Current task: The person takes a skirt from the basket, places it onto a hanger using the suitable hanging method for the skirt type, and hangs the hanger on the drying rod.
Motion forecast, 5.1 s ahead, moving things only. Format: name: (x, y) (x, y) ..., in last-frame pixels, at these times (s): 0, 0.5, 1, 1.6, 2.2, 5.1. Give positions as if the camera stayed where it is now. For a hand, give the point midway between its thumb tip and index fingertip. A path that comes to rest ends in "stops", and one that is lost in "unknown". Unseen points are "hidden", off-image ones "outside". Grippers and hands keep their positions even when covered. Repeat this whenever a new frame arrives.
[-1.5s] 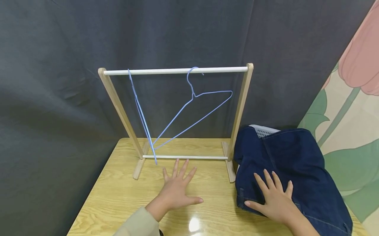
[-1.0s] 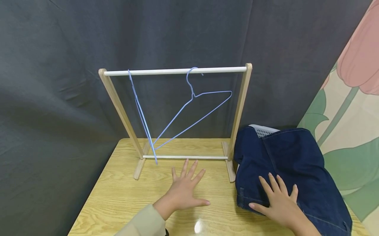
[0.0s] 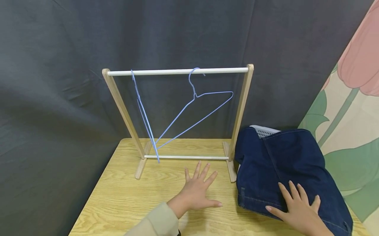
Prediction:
left hand: (224, 187) (231, 190) (242, 193) (250, 196) (253, 197) (249, 186)
right hand: (279, 195) (286, 197) (293, 199) (302, 203) (310, 206) unknown

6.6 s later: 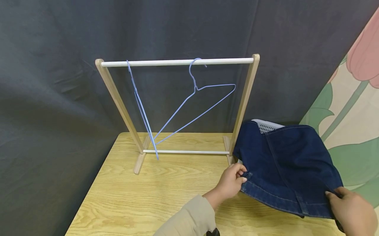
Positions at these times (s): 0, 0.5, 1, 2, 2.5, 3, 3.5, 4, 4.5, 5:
dark blue denim skirt: (287, 169) (286, 170) (286, 170) (283, 167) (281, 168) (281, 169) (279, 167) (279, 163) (276, 164) (270, 161)
left hand: (251, 176) (250, 172) (248, 169) (239, 164) (234, 166) (233, 167) (233, 164) (230, 159) (223, 151) (218, 146)
right hand: (337, 196) (341, 193) (344, 192) (337, 185) (325, 192) (326, 197) (327, 192) (333, 179) (329, 166) (328, 159)

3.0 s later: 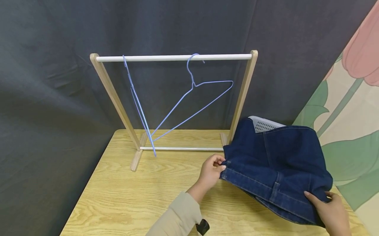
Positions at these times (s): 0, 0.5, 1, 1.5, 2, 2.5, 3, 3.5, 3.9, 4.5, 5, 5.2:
dark blue denim skirt: (277, 165) (276, 164) (276, 160) (273, 160) (267, 157) (262, 156) (257, 154) (252, 153) (248, 158) (246, 167) (245, 170) (244, 171)
left hand: (230, 163) (231, 161) (228, 156) (221, 148) (215, 143) (210, 141) (203, 140) (197, 138) (190, 141) (185, 147) (182, 151) (181, 151)
right hand: (321, 192) (321, 188) (328, 175) (325, 162) (324, 155) (321, 152) (317, 151) (311, 151) (291, 157) (271, 178) (256, 194) (250, 196)

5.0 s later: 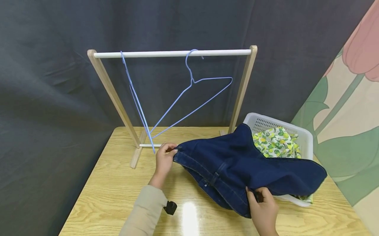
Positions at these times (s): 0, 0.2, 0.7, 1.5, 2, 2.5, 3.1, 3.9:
dark blue denim skirt: (244, 167) (243, 168) (243, 169) (242, 171) (243, 172) (243, 174) stops
left hand: (181, 148) (180, 149) (179, 150) (180, 154) (180, 158) (183, 161) (179, 154) (179, 165)
right hand: (255, 191) (250, 193) (240, 196) (240, 199) (240, 207) (237, 209) (235, 209) (284, 205)

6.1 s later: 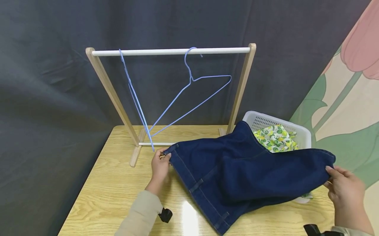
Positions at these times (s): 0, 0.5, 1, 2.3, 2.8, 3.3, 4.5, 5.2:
dark blue denim skirt: (240, 174) (240, 174) (237, 172) (223, 178) (223, 181) (225, 182) (227, 184) (225, 182)
left hand: (174, 152) (168, 143) (160, 138) (157, 152) (160, 155) (166, 161) (177, 176) (171, 159)

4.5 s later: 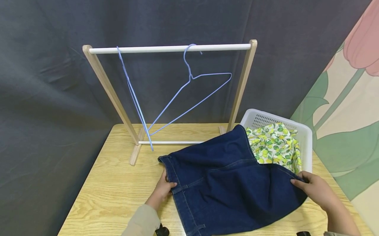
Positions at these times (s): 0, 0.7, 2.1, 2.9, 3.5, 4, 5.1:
dark blue denim skirt: (227, 183) (225, 181) (211, 171) (204, 179) (202, 182) (200, 183) (191, 183)
left hand: (176, 175) (170, 158) (149, 140) (150, 153) (151, 156) stops
right hand: (298, 182) (293, 180) (288, 175) (264, 184) (255, 157) (244, 151) (228, 155)

